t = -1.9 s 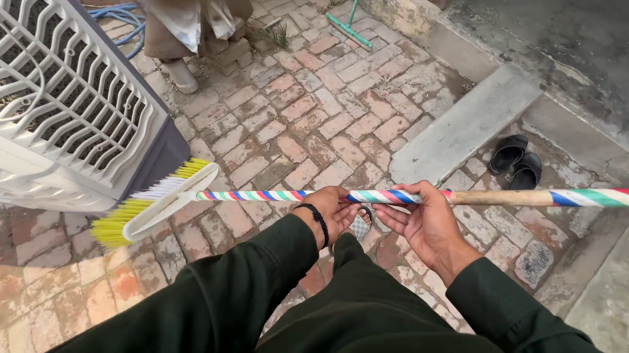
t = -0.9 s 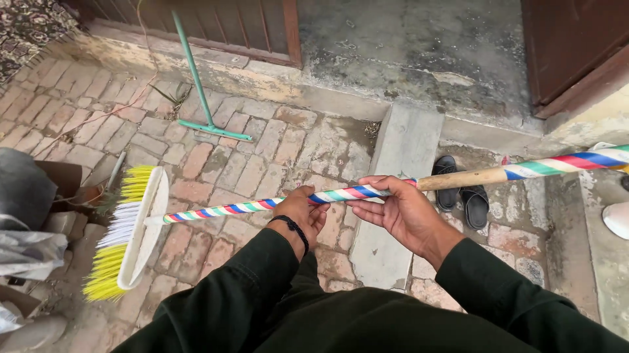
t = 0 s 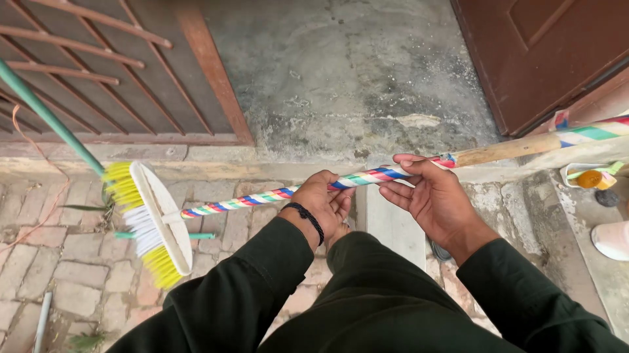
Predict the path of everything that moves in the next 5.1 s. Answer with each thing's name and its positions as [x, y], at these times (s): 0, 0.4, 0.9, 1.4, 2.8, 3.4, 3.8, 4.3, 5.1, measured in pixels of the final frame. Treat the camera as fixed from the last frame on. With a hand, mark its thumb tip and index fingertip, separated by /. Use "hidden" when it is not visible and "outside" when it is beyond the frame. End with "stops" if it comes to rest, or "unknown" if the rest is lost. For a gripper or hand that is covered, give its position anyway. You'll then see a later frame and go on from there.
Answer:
broom with striped handle and yellow bristles: [354, 179] [395, 61] [404, 19] [374, 14] outside outside outside outside outside
left hand: [335, 175]/[341, 181] [389, 65]/[393, 72] [420, 11]/[428, 22] [402, 14]/[406, 17] outside outside outside outside outside
right hand: [412, 163]/[399, 159] [464, 25]/[447, 32] outside outside outside outside outside outside outside

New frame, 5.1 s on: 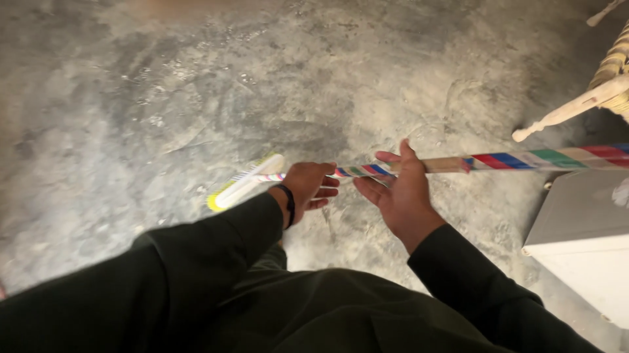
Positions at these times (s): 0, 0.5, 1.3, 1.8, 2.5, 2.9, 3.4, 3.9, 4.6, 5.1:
broom with striped handle and yellow bristles: [359, 171] [309, 55] outside outside outside outside outside outside outside outside
left hand: [332, 163]/[334, 172] [297, 72]/[299, 86] [280, 10]/[282, 6] outside outside outside outside outside outside outside
right hand: [410, 143]/[381, 158] [356, 11]/[330, 38] outside outside outside outside outside outside outside outside

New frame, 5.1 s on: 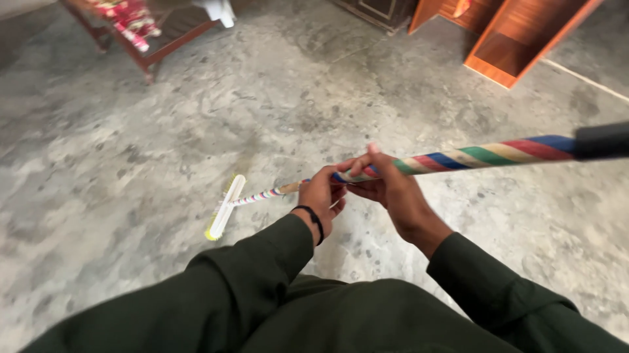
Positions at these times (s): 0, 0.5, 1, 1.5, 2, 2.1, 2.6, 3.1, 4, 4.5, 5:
broom with striped handle and yellow bristles: [300, 185] [336, 90] [330, 3] outside outside outside outside outside outside outside outside
left hand: [334, 166]/[337, 178] [359, 88]/[360, 95] [351, 9]/[352, 16] outside outside outside outside outside outside outside outside
right hand: [378, 144]/[360, 174] [386, 54]/[376, 76] outside outside outside outside outside outside outside outside outside

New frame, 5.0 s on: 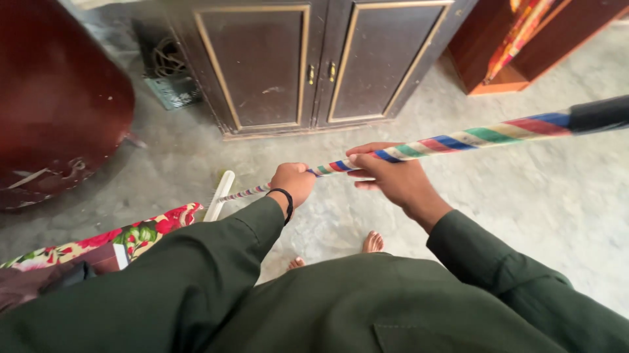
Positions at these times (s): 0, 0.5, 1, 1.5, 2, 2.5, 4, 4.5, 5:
broom with striped handle and yellow bristles: [310, 174] [334, 173] [359, 177] [374, 162] [377, 164] [392, 168] [372, 157] [391, 169] [390, 178]
left hand: [308, 173]/[312, 178] [354, 184]/[330, 170] [373, 189]/[349, 188] [386, 172]/[365, 172] [388, 177]/[368, 173] [403, 181]/[383, 180] [384, 165]/[367, 167] [402, 177]/[383, 180] [405, 188]/[383, 188]
right hand: [356, 157]/[348, 155] [396, 152]/[383, 151] [413, 160]/[401, 159] [449, 139]/[432, 142] [437, 151]/[418, 151] [467, 145]/[446, 151] [436, 135]/[420, 134] [458, 146]/[442, 151] [460, 154]/[445, 165]

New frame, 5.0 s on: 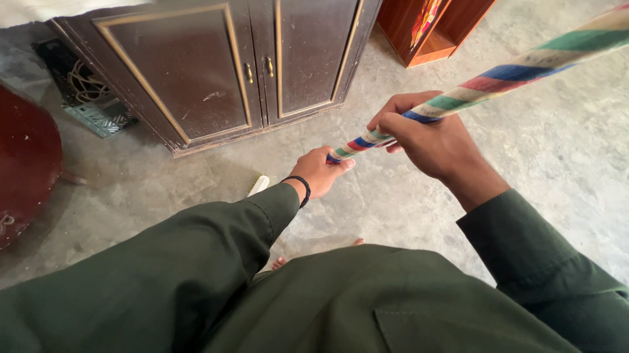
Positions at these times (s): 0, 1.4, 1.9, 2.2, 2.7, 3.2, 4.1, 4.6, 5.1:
broom with striped handle and yellow bristles: [334, 156] [326, 147] [334, 141] [315, 144] [391, 121] [369, 116] [432, 107] [509, 121] [473, 109]
left hand: [353, 163]/[334, 168] [342, 154]/[323, 153] [356, 144]/[340, 138] [326, 151]/[309, 142] [404, 135]/[384, 134] [369, 128]/[352, 119] [430, 122]/[415, 114] [506, 138]/[485, 140] [472, 124]/[455, 121]
right hand: [383, 119]/[374, 132] [365, 124]/[356, 128] [400, 107]/[386, 112] [359, 130]/[351, 130] [451, 87]/[439, 95] [429, 93]/[418, 94] [514, 83]/[500, 85] [595, 96]/[576, 100] [573, 87]/[557, 91]

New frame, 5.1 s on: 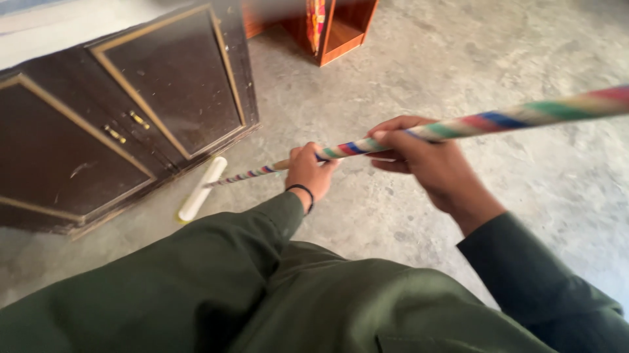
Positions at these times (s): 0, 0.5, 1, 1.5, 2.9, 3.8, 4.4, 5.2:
broom with striped handle and yellow bristles: [319, 156] [347, 180] [273, 202] [307, 214] outside outside outside outside
left hand: [339, 160]/[323, 158] [367, 185]/[349, 184] [294, 195]/[278, 198] [333, 207]/[315, 211] [275, 333]/[259, 341] outside outside outside
right hand: [390, 132]/[380, 136] [410, 155]/[398, 162] [330, 178]/[320, 179] [356, 196]/[344, 198] outside outside outside outside

